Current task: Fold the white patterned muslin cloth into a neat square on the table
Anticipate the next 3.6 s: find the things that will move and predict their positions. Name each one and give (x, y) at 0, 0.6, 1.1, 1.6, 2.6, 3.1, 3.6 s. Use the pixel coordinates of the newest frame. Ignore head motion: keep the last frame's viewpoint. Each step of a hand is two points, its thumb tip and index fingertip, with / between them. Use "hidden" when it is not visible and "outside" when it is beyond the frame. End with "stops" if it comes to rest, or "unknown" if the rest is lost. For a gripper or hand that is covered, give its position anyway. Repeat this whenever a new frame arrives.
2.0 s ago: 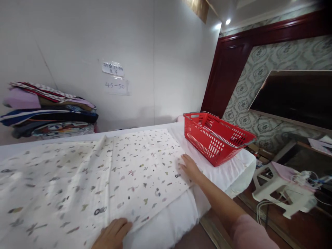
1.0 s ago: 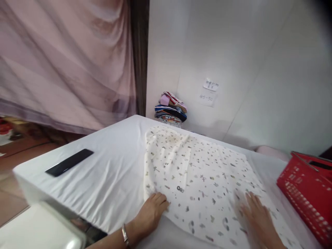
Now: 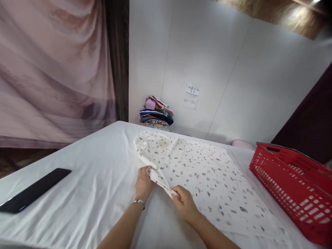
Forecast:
white patterned muslin cloth: (196, 174) (199, 172) (187, 177) (166, 177) (152, 175) (148, 176) (150, 177)
left hand: (152, 174)/(150, 168) (152, 158)/(153, 156) (108, 176)/(113, 169) (84, 194)/(93, 191) (82, 199)/(74, 192) (81, 191)/(83, 193) (74, 194)/(81, 191)
right hand: (174, 196)/(171, 198) (182, 187)/(180, 190) (168, 222)/(163, 223) (165, 227)/(159, 229) (84, 193)/(87, 194) (85, 198)/(78, 196) (81, 193)/(82, 194)

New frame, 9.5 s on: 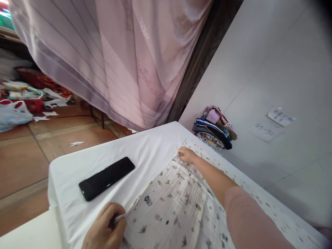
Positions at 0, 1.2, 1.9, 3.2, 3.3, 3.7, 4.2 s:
white patterned muslin cloth: (215, 211) (215, 221) (209, 218) (213, 237) (213, 237) (206, 236) (210, 237)
right hand: (182, 156)/(177, 156) (177, 160)/(175, 161) (172, 157)/(166, 157) (163, 168)/(161, 171) (160, 165)/(158, 167) (157, 162)/(156, 164) (154, 171)/(151, 172)

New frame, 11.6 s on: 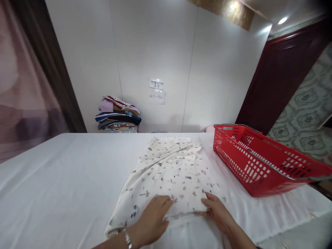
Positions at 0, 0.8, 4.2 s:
white patterned muslin cloth: (169, 180) (169, 181) (142, 190)
left hand: (164, 223)/(175, 203) (124, 208)/(131, 203) (97, 204)/(103, 192)

